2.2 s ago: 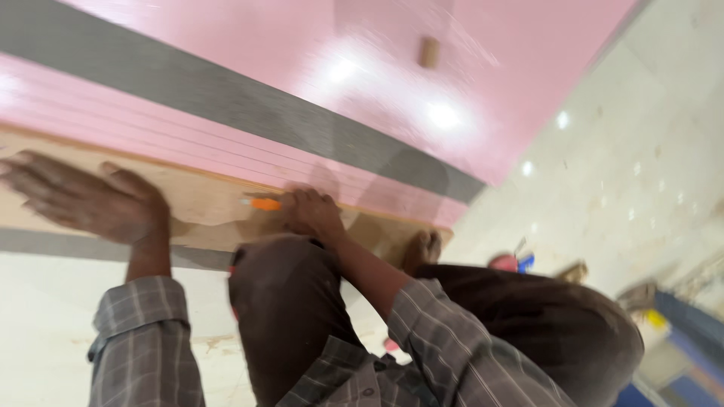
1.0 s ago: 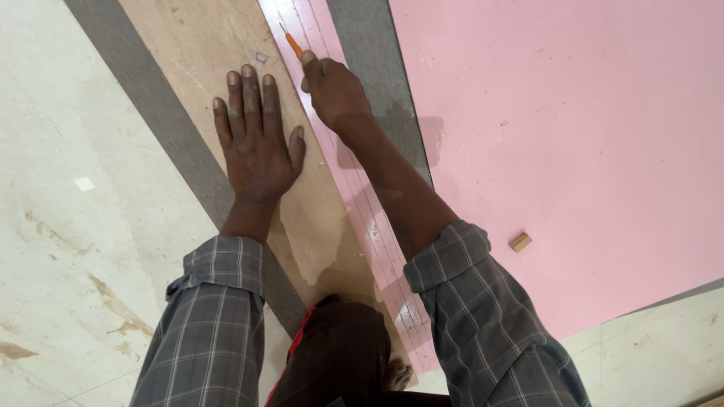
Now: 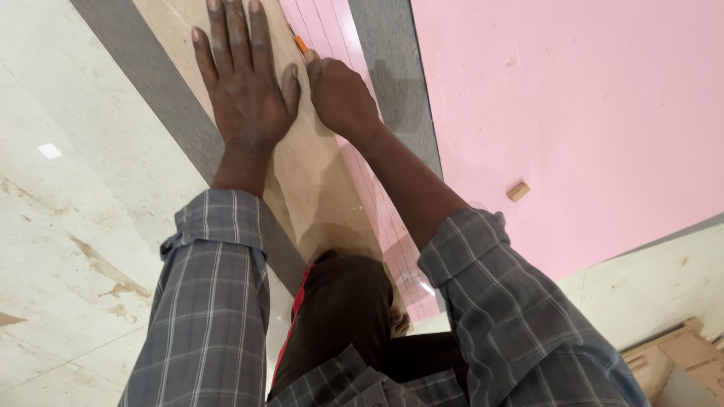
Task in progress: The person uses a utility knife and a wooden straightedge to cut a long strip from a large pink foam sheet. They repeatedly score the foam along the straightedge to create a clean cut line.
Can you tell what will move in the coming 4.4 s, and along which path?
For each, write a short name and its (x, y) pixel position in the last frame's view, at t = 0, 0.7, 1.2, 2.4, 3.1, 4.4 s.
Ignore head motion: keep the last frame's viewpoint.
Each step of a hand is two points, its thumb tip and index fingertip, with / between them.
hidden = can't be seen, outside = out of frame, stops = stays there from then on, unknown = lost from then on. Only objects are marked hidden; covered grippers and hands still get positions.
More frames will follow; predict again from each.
orange utility knife: (301, 45) (370, 185) outside (381, 237) (326, 99) (407, 257)
left hand: (291, 57)/(251, 4) (289, 60)/(248, 3) (291, 60)/(249, 4) (315, 118)/(274, 84) (333, 169)/(302, 138) (338, 171)/(306, 136)
right hand: (310, 53)/(317, 77) (379, 196)/(375, 212) outside/(298, 40) (391, 247)/(391, 262) (339, 106)/(338, 139) (415, 266)/(412, 280)

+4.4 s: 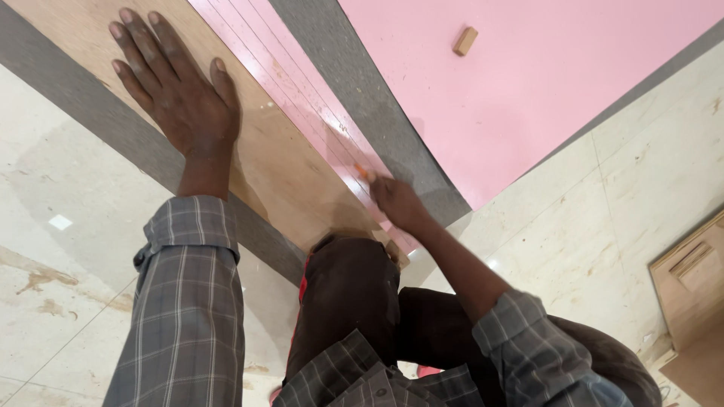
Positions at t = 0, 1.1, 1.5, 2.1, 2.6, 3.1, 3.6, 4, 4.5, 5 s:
orange utility knife: (363, 172) (282, 101) (274, 89) (295, 109) (391, 227) (380, 198) (321, 146) (314, 132) (387, 223) (397, 230)
left hand: (212, 56)/(153, 17) (320, 169)/(285, 143) (317, 168)/(284, 141) (314, 166)/(284, 140) (316, 166)/(284, 143) (362, 236)/(312, 182) (344, 216)/(311, 177) (339, 212)/(310, 173) (360, 228)/(311, 174) (366, 246)/(333, 201)
right hand: (372, 177)/(380, 200) (297, 106)/(306, 129) (284, 92)/(297, 124) (303, 111)/(321, 135) (396, 232)/(403, 241) (391, 207)/(395, 218) (333, 150)/(340, 168) (326, 139)/(338, 159) (395, 230)/(399, 235) (407, 237)/(409, 246)

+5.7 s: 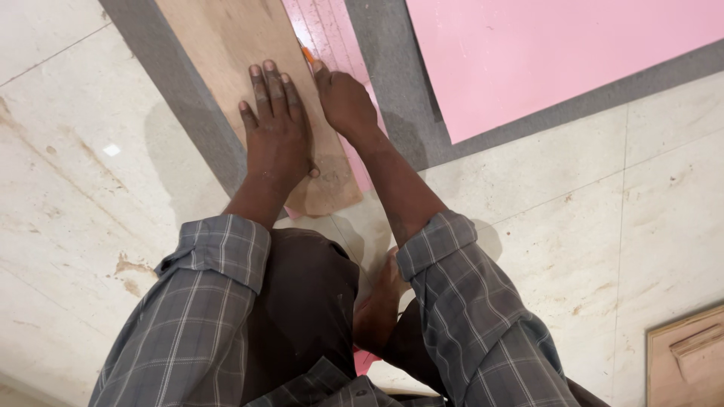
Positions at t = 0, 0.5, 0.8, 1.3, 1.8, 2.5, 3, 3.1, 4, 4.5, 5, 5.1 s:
orange utility knife: (310, 57) (346, 145) (363, 190) (339, 114) (352, 153) (360, 171) (358, 171) (363, 177) (364, 182) (364, 182) (371, 190) (354, 163)
right hand: (320, 62)/(327, 94) (353, 151)/(359, 172) (370, 198)/(372, 215) (347, 124)/(352, 148) (359, 166)/(363, 181) (368, 185)/(369, 203) (371, 183)/(373, 197) (372, 188)/(372, 202) (372, 193)/(374, 209) (369, 189)/(372, 207) (375, 198)/(377, 217) (362, 173)/(364, 190)

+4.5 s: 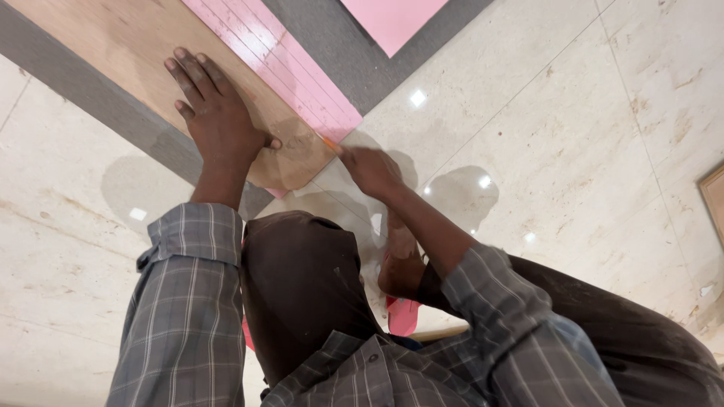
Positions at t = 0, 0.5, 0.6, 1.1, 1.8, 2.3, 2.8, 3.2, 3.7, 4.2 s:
orange utility knife: (331, 145) (341, 149) (314, 130) (338, 153) (339, 152) (329, 142) (311, 115) (306, 116) (302, 109) (318, 110)
left hand: (282, 140)/(198, 60) (283, 145)/(200, 67) (282, 145)/(201, 66) (284, 143)/(202, 62) (285, 142)/(200, 60) (283, 150)/(200, 63) (221, 118)/(142, 16) (183, 73)/outside (183, 60)/outside (122, 27)/outside
right hand: (337, 149)/(350, 166) (346, 155)/(359, 174) (323, 136)/(336, 153) (344, 154)/(357, 172) (342, 155)/(353, 171) (327, 162)/(343, 154) (310, 150)/(330, 133) (318, 146)/(328, 129) (314, 136)/(326, 120) (321, 149)/(333, 138)

